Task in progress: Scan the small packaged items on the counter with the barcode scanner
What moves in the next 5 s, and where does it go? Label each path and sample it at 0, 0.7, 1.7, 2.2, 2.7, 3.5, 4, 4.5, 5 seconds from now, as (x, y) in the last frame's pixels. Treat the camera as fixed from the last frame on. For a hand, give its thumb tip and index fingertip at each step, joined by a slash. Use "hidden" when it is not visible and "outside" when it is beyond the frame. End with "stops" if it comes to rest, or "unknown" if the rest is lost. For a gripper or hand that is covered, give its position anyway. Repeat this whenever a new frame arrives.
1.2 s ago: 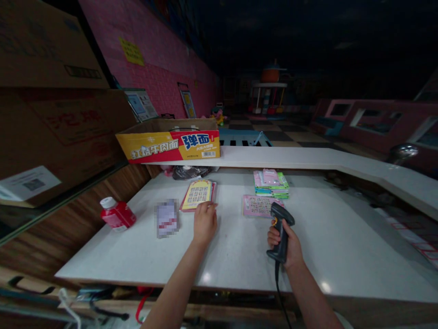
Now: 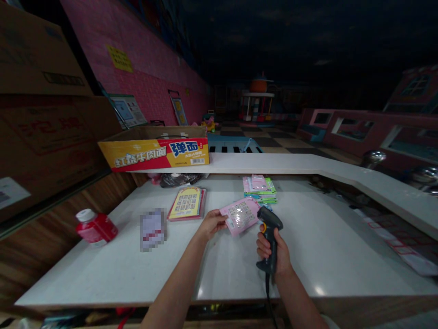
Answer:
black barcode scanner: (270, 237) (264, 239) (259, 241) (266, 241) stops
large pink sticker pack: (241, 215) (218, 196) (216, 196) (220, 198) (189, 202) stops
left hand: (231, 217)/(228, 214) (218, 214)/(214, 211) (218, 212)/(213, 210) (221, 214)/(215, 212) (183, 211)/(179, 207) (194, 218)/(189, 212) (229, 213)/(230, 208) (234, 213)/(226, 204) (236, 218)/(230, 213)
right hand: (273, 228)/(262, 230) (263, 230)/(256, 234) (251, 230)/(249, 234) (264, 228)/(255, 230) (263, 230)/(256, 230) (264, 230)/(258, 231) (264, 227)/(258, 229) stops

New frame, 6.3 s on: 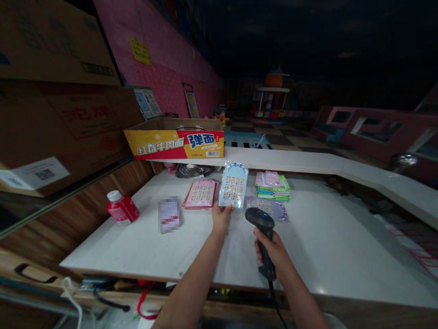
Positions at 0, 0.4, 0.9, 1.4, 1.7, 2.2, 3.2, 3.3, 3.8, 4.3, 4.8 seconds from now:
black barcode scanner: (264, 240) (265, 240) (284, 236) (285, 237) (285, 237) (285, 237) (285, 234) (285, 234) (285, 234) (283, 238) (266, 240)
large blue sticker pack: (233, 186) (233, 185) (235, 191) (202, 190) stops
large purple sticker pack: (268, 207) (268, 207) (268, 207) (268, 207) (268, 207) (268, 207) (266, 205) (267, 206) (265, 208) (237, 183) (232, 183)
left hand: (232, 203)/(228, 201) (232, 203)/(229, 200) (235, 204)/(230, 201) (204, 200)/(199, 197) (198, 203)/(196, 210) (209, 207)/(207, 201) (258, 212)/(245, 199) (257, 213)/(245, 200) (253, 205)/(247, 205) (235, 201)/(232, 200) (232, 201)/(229, 200)
right hand: (253, 228)/(256, 236) (256, 226)/(258, 233) (282, 226)/(275, 228) (284, 226)/(275, 226) (285, 227)/(276, 227) (285, 227)/(277, 228) (285, 223)/(277, 225) (285, 222)/(277, 226) (286, 223)/(278, 226) (280, 227)/(272, 229) (257, 229)/(258, 234)

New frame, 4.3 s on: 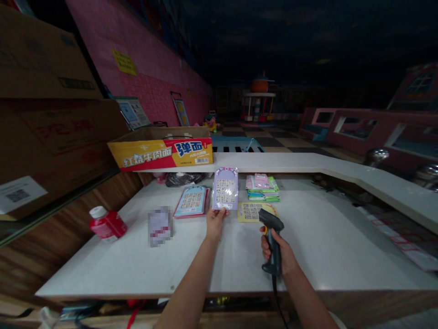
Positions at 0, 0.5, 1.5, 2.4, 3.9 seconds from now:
black barcode scanner: (273, 239) (257, 243) (277, 239) (283, 240) (282, 235)
large purple sticker pack: (225, 189) (222, 189) (224, 191) (191, 202) (191, 201)
left hand: (226, 207)/(223, 206) (223, 207)/(221, 206) (225, 208)/(222, 207) (189, 212)/(186, 220) (246, 221)/(244, 204)
right hand: (270, 229)/(263, 231) (247, 233)/(250, 238) (274, 228)/(269, 230) (281, 230)/(276, 231) (281, 224)/(275, 226)

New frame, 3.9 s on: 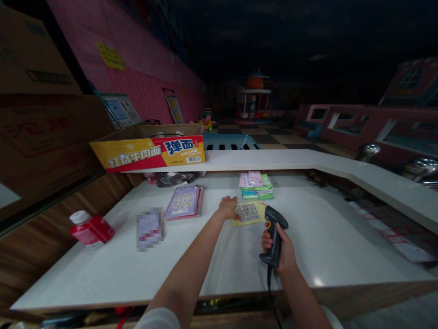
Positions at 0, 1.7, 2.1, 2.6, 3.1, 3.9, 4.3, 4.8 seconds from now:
black barcode scanner: (274, 235) (252, 242) (265, 236) (273, 237) stops
large yellow sticker pack: (248, 213) (214, 192) (214, 193) (215, 197) (185, 201) stops
left hand: (240, 220)/(238, 203) (212, 205)/(208, 205) (213, 205)/(208, 205) (210, 210)/(207, 210) (175, 207)/(172, 205) (196, 216)/(187, 212) (192, 214)/(185, 211) (208, 215)/(207, 207)
right hand: (274, 223)/(268, 225) (242, 229)/(245, 237) (259, 224)/(257, 229) (270, 226)/(266, 228) (271, 228)/(267, 229) (272, 228)/(269, 229) stops

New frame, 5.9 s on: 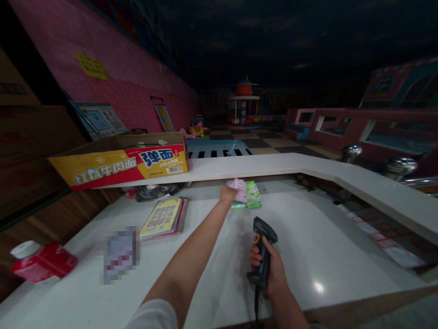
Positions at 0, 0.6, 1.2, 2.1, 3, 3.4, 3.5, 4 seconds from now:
black barcode scanner: (264, 250) (254, 256) (240, 270) (262, 246) (263, 241) stops
small pink sachet: (238, 189) (205, 216) (206, 217) (205, 220) (195, 211) stops
small white sachet: hidden (237, 193) (237, 193) (237, 193) (237, 193) (239, 190) (237, 191) (210, 213)
left hand: (239, 190)/(233, 193) (203, 219)/(202, 221) (202, 222)/(202, 223) (214, 231)/(216, 227) (223, 207)/(224, 202) (237, 196)/(228, 191) (238, 196)/(231, 193) (207, 217)/(210, 220)
right hand: (262, 237)/(257, 240) (249, 243)/(246, 246) (227, 256)/(233, 264) (259, 234)/(254, 237) (261, 229)/(256, 233) stops

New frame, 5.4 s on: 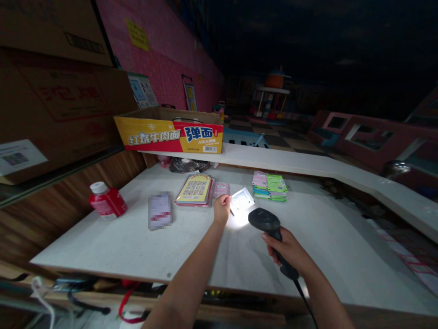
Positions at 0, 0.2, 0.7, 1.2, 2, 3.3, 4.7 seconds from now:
black barcode scanner: (273, 239) (273, 239) (284, 229) (286, 227) (287, 228) (286, 225) (276, 241)
small white sachet: (241, 201) (241, 201) (234, 195) (226, 186) (224, 189) stops
small pink sachet: (259, 179) (259, 179) (259, 179) (259, 179) (259, 179) hidden (240, 189)
left hand: (231, 197)/(233, 202) (231, 197)/(233, 200) (229, 194)/(227, 194) (221, 189)/(220, 185) (235, 204)/(230, 193) unknown
right hand: (261, 234)/(267, 240) (262, 231)/(267, 238) (284, 217)/(277, 222) (286, 217)/(280, 221) (286, 218)/(280, 220) (286, 213)/(278, 217) (265, 228)/(269, 237)

